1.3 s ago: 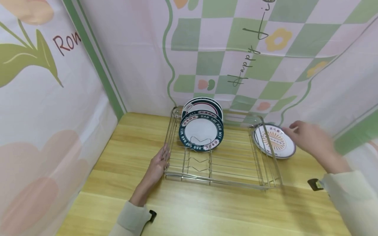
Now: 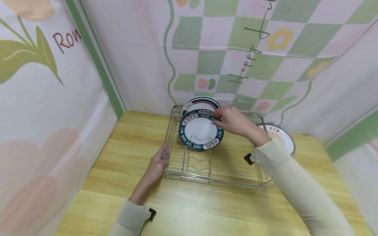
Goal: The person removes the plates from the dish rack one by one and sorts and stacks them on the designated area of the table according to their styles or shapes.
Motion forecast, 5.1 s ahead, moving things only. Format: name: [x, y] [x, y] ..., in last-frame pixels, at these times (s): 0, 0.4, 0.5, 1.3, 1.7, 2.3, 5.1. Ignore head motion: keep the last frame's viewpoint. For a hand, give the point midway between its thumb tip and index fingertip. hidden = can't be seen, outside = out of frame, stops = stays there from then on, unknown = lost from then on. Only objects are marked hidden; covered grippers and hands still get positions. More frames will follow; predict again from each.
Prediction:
right hand: [221, 119] [218, 120] [217, 121] [211, 129] [212, 131] [218, 128] unknown

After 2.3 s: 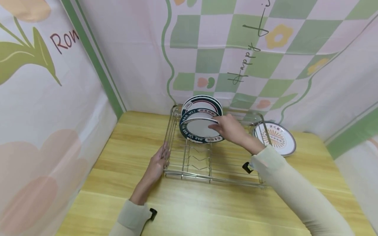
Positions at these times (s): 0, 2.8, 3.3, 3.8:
plate with teal lettered rim: [203, 130] hidden hidden [320, 171]

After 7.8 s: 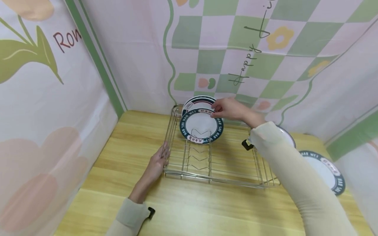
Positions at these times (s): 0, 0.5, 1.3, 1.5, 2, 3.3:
plate with teal lettered rim: [201, 127] [202, 126] [202, 126] [202, 127] [202, 126] [253, 105]
right hand: [219, 113] [216, 120] [215, 122] [215, 122] [215, 121] [270, 104]

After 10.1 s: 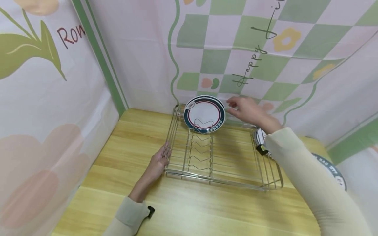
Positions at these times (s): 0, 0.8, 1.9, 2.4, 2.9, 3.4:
dark-rimmed plate with red ring: [204, 116] [205, 116] [204, 119] [206, 118] [217, 108] [250, 105]
right hand: [235, 106] [227, 107] [220, 116] [222, 116] [236, 109] [272, 111]

